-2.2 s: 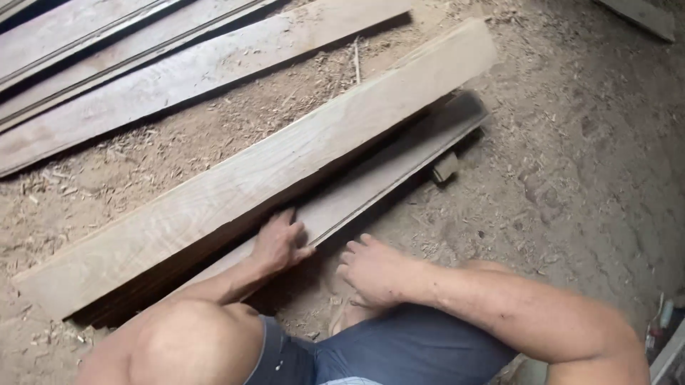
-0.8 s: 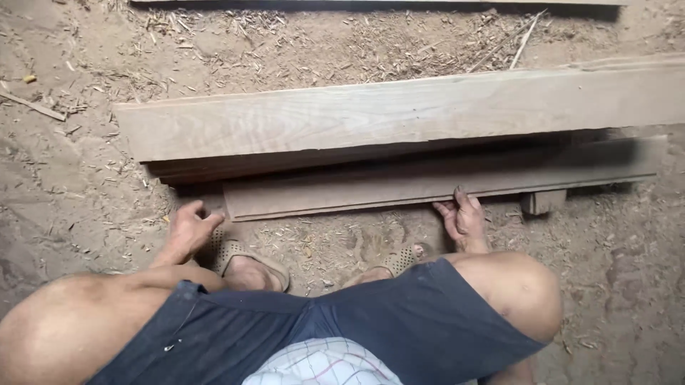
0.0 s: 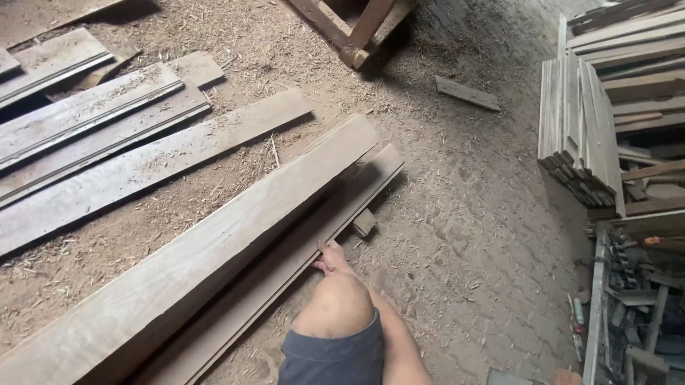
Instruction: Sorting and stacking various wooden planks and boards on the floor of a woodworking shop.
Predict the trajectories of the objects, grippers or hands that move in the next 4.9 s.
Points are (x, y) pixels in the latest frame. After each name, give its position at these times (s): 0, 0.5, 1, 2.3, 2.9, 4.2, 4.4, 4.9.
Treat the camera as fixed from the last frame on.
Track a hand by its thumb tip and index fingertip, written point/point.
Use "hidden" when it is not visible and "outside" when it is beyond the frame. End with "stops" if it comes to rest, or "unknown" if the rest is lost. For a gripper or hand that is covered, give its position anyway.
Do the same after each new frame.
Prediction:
grooved brownish wooden plank: (284, 273) (296, 277) (286, 233) (286, 233) (286, 233) hidden hidden hidden
pale grooved plank with reddish end: (144, 169) (144, 169) (144, 169) (167, 193) (284, 286) (287, 246) (289, 244) (304, 233)
right hand: (320, 241)/(321, 239) (354, 218)/(365, 208) (211, 241)/(192, 203) (171, 263)/(141, 242) (277, 309)/(235, 291) (270, 244)/(279, 247) (278, 243)/(274, 245) (280, 288)/(260, 264)

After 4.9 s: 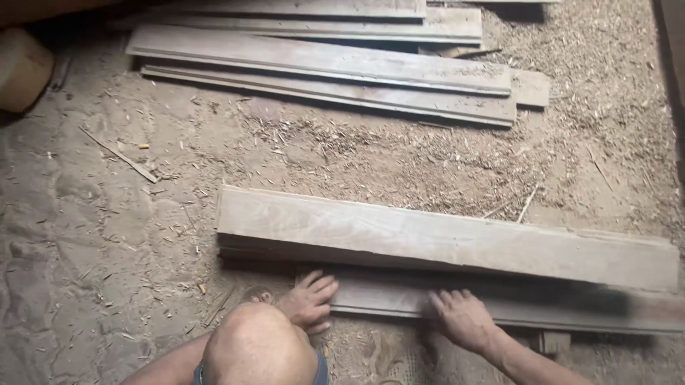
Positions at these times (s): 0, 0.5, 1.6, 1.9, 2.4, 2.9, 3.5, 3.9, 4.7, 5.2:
pale grooved plank with reddish end: (492, 305) (471, 296) stops
bundle of grooved wooden planks: (326, 73) (326, 73) (315, 155) (308, 157) (317, 168) (321, 175) (289, 160) (254, 148) (268, 146) (292, 163)
left hand: (333, 325)/(322, 316) (278, 144)/(257, 145) (341, 157)/(327, 140) (326, 164)/(315, 148) (345, 160)/(332, 129) (349, 172)/(345, 154) (308, 162)/(312, 147) (243, 152)/(240, 135) (248, 163)/(219, 149) (257, 171)/(249, 177)
right hand: (433, 327)/(434, 291) (349, 224)/(370, 188) (351, 212)/(372, 186) (354, 219)/(374, 189) (352, 219)/(371, 189) (355, 216)/(375, 188) (354, 224)/(374, 198) (405, 134)/(428, 125) (437, 111)/(454, 116) (363, 186)/(387, 180)

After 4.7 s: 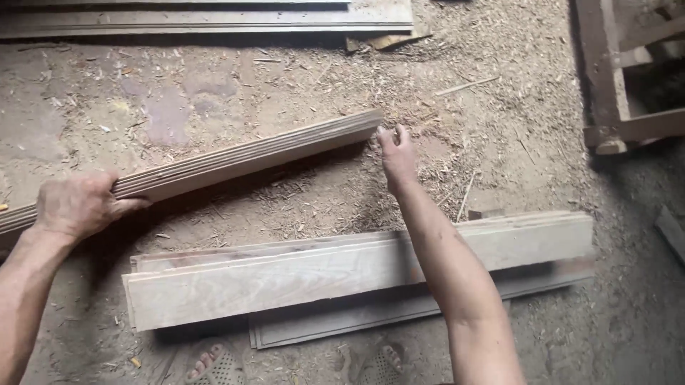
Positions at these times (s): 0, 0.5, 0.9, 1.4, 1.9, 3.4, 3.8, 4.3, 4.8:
bundle of grooved wooden planks: (171, 180) (216, 243) (367, 294) (519, 375) (427, 325) (443, 299) stops
bundle of grooved planks with reddish stain: (203, 19) (203, 19) (203, 19) (203, 19) (203, 19) (203, 19) (203, 19) outside (201, 26)
left hand: (146, 207)/(97, 197) (155, 254)/(145, 259) (228, 319)/(213, 317) outside/(329, 370) (298, 348)/(288, 309) outside (108, 250)/(78, 219) (181, 24)/outside (179, 17)/(165, 4)
right hand: (380, 130)/(398, 125) (303, 255)/(330, 222) (350, 345)/(324, 321) outside/(573, 354) (488, 316)/(475, 302) (511, 291)/(533, 281) (330, 292)/(344, 243) (317, 277)/(332, 232) (311, 275)/(328, 229)

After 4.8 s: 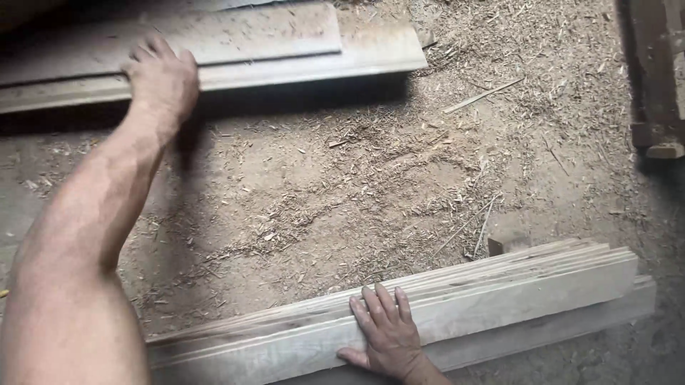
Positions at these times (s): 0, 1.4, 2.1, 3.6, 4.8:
wide pale wooden plank: (161, 45) (183, 127) (183, 127) (183, 127) (198, 129)
bundle of grooved planks with reddish stain: (203, 78) (278, 203) (278, 203) (231, 262) (332, 264)
dusty wooden plank with reddish patch: hidden (184, 81) (245, 133) hidden hidden
left hand: (179, 73)/(164, 62) (207, 82)/(193, 92) (208, 150)/(179, 177) (260, 239)/(255, 253) (203, 185)/(208, 181)
right hand: (336, 352)/(353, 297) (365, 350)/(369, 297) (343, 360)/(362, 304) (335, 350)/(348, 300) (338, 346)/(347, 295)

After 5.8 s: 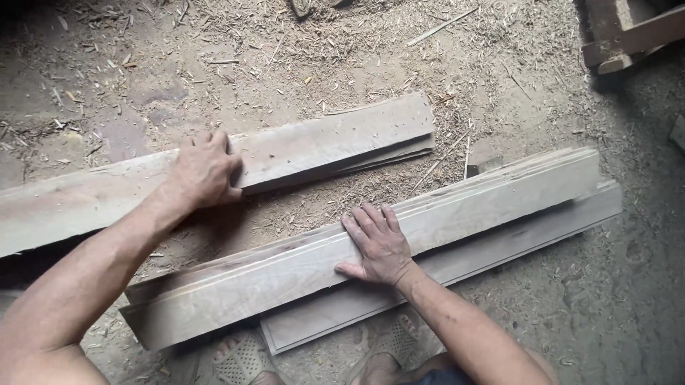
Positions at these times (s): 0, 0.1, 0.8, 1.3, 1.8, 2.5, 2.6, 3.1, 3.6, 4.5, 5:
bundle of grooved planks with reddish stain: (321, 171) (321, 171) (241, 215) (279, 205) outside (559, 340) outside (431, 350) (433, 318) (397, 319) (397, 319)
stack of long pale boards: (369, 251) (369, 251) (369, 251) (369, 251) (369, 251) (369, 251) (369, 251) (369, 251) (369, 251) (369, 251) (328, 240)
left hand: (242, 188)/(238, 159) (248, 192)/(247, 161) (232, 214)/(229, 201) (177, 217)/(174, 198) (388, 289)/(370, 290) (259, 151)/(256, 127) (201, 232)/(173, 173) (188, 373)/(179, 336) (237, 354)/(224, 365) (131, 367)/(95, 355) (127, 325)/(120, 292)
right hand: (334, 265)/(342, 216) (335, 268)/(343, 219) (330, 269)/(343, 220) (331, 281)/(344, 228) (492, 347)/(447, 303) (645, 333)/(640, 288) (624, 339)/(614, 292) (498, 305)/(488, 291) (479, 267)/(468, 257) (410, 253)/(398, 211) (398, 224)/(379, 194)

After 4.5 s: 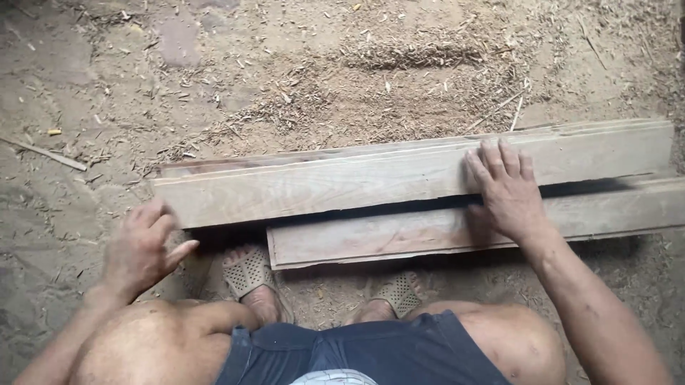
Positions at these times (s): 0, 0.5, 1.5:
stack of long pale boards: (417, 174) (402, 173) (456, 217)
left hand: (192, 243)/(166, 223) (193, 211)/(193, 179) (287, 251)/(288, 219)
right hand: (474, 204)/(473, 153) (469, 169)/(455, 133) (554, 223)/(545, 186)

